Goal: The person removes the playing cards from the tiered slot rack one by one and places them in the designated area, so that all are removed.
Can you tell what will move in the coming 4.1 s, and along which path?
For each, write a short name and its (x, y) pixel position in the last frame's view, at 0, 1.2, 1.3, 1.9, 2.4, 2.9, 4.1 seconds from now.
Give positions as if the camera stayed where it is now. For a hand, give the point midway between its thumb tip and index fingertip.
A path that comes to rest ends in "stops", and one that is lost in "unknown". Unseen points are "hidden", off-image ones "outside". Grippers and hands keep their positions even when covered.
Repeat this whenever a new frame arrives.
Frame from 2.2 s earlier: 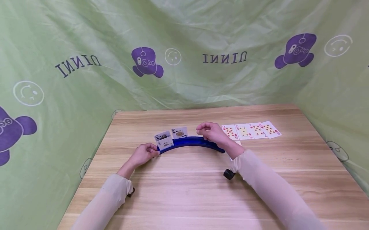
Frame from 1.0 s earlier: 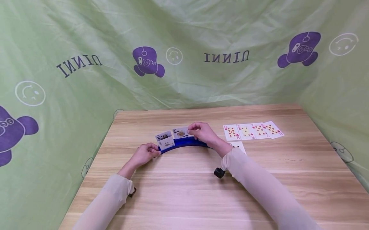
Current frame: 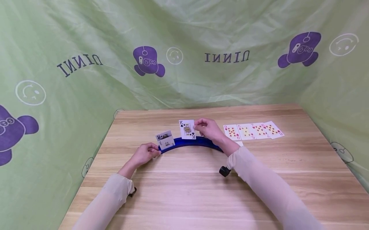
king of spades playing card: (187, 129) (211, 130) (213, 130) (224, 133) (234, 134) (245, 137) (253, 150)
right hand: (194, 127) (219, 126) (220, 126) (232, 129) (244, 131) (253, 133) (261, 143)

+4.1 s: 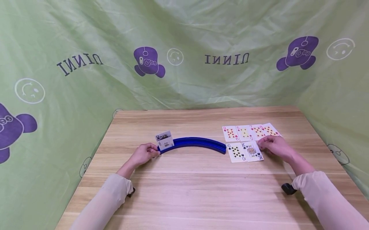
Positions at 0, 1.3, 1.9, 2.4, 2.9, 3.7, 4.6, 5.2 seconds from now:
right hand: (260, 144) (233, 138) (223, 138) (213, 139) (202, 139) (188, 142) (176, 142) (172, 142)

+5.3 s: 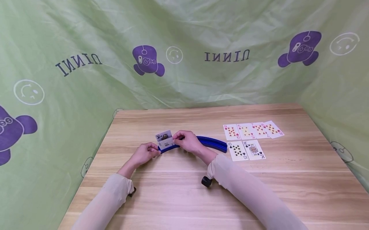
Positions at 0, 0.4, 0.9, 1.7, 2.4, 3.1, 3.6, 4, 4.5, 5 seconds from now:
joker playing card: (167, 144) (166, 144) (169, 142) (183, 141) (199, 139) (215, 137) (229, 137) (238, 137) (250, 137) (261, 142)
right hand: (172, 141) (172, 141) (174, 138) (188, 136) (205, 133) (223, 132) (237, 131) (246, 130) (257, 131) (267, 135)

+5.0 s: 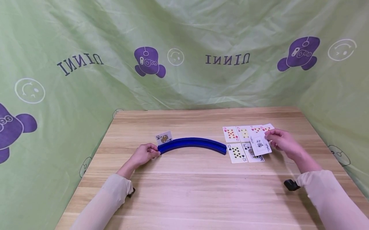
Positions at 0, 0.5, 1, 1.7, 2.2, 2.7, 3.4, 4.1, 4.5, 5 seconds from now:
joker playing card: (260, 144) (269, 148) stops
right hand: (266, 137) (274, 141) (280, 143) (257, 137) (246, 136) (234, 135) (218, 135) (201, 136) (192, 138) (184, 136)

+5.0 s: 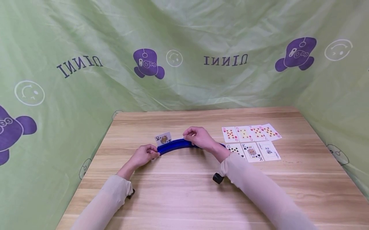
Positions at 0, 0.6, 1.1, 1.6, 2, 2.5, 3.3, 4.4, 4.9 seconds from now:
queen of clubs playing card: (164, 139) (164, 139) (164, 139) (164, 138) (169, 136) (175, 137) (195, 135) (222, 133) (240, 132)
right hand: (184, 137) (176, 136) (170, 136) (170, 136) (174, 133) (180, 133) (201, 130) (230, 128) (247, 126)

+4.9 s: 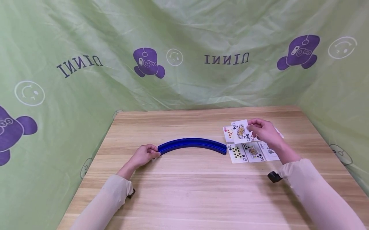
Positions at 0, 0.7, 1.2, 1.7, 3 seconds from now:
queen of clubs playing card: (241, 132) (259, 132) (273, 135) (284, 141) hidden
right hand: (248, 126) (267, 126) (280, 129) (292, 133) unknown

